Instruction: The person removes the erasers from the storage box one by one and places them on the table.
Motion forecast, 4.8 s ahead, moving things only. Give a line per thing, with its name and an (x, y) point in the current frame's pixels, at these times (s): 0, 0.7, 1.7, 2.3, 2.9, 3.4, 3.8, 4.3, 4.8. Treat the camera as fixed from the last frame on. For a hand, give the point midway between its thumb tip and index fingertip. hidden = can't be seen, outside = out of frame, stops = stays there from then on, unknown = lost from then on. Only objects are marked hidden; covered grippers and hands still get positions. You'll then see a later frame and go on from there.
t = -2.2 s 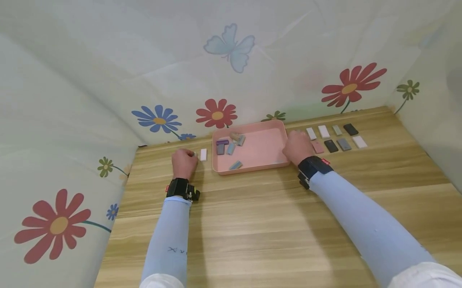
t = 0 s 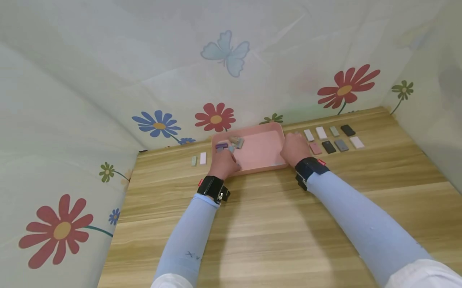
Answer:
left hand: (241, 165) (235, 162) (184, 154) (189, 157) (190, 158) (195, 142) (223, 132) (240, 148) (240, 154)

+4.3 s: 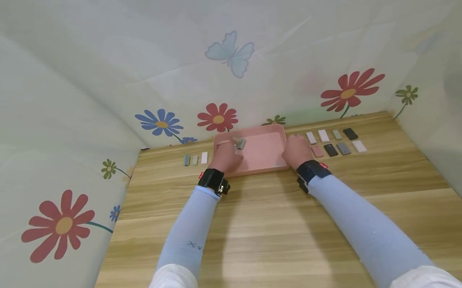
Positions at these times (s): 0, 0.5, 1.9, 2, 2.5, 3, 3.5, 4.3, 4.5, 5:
light blue eraser: hidden hidden (224, 154) (220, 151) (184, 141) (171, 151) (176, 156) (177, 160) stops
left hand: (242, 149) (241, 155) (229, 156) (224, 151) (192, 140) (178, 149) (181, 156) (183, 159) (184, 151) (222, 142)

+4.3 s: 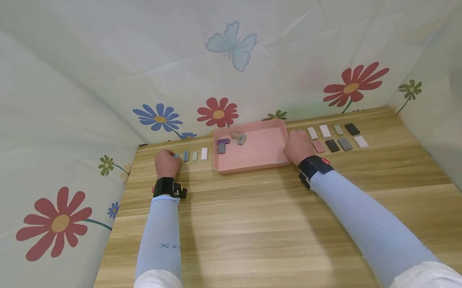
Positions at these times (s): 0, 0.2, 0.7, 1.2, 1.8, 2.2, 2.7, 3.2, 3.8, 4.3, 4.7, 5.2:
dark gray eraser: (221, 148) (221, 148) (221, 148) hidden hidden hidden hidden (229, 147) (189, 141) (203, 161) (204, 165) (204, 172)
left hand: (182, 156) (184, 147) (222, 137) (234, 145) (236, 148) (237, 146) (236, 149) (234, 148) (197, 142) (209, 163) (211, 168) (208, 152)

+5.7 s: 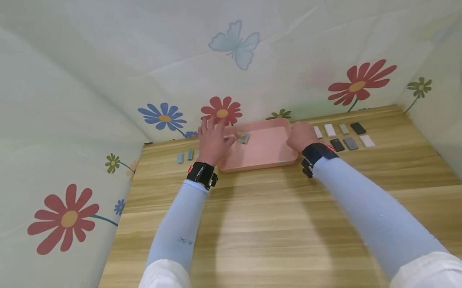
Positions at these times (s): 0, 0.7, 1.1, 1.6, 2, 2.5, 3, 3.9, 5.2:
purple eraser: hidden hidden hidden hidden (237, 152) (229, 142) (201, 140) (197, 164) hidden
left hand: (234, 128) (239, 141) (238, 141) (238, 146) (241, 152) (238, 142) (208, 138) (201, 167) (223, 130)

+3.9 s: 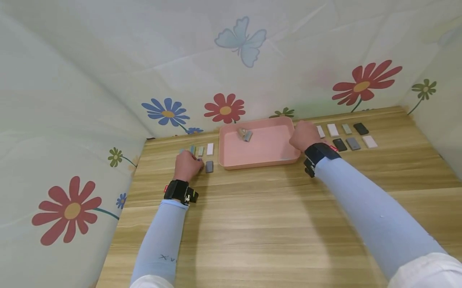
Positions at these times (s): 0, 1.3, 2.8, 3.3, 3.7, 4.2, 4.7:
tan eraser: (242, 131) (242, 131) hidden (236, 133) (205, 126) (182, 143) (186, 159)
left hand: (204, 163) (227, 127) (248, 137) (239, 134) (212, 127) (193, 145) (194, 160)

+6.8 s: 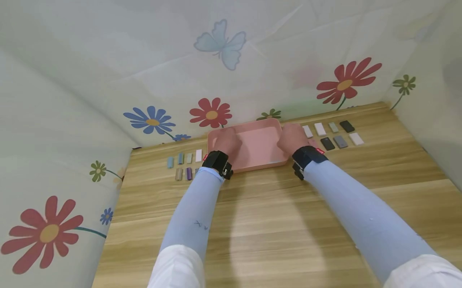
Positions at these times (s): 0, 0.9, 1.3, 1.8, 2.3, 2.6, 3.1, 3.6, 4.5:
gray-green eraser: hidden hidden hidden (225, 145) (181, 130) (167, 143) (167, 171) (168, 174) hidden
left hand: (239, 139) (241, 146) (240, 151) (232, 149) (194, 132) (179, 145) (175, 169) (177, 171) (195, 127)

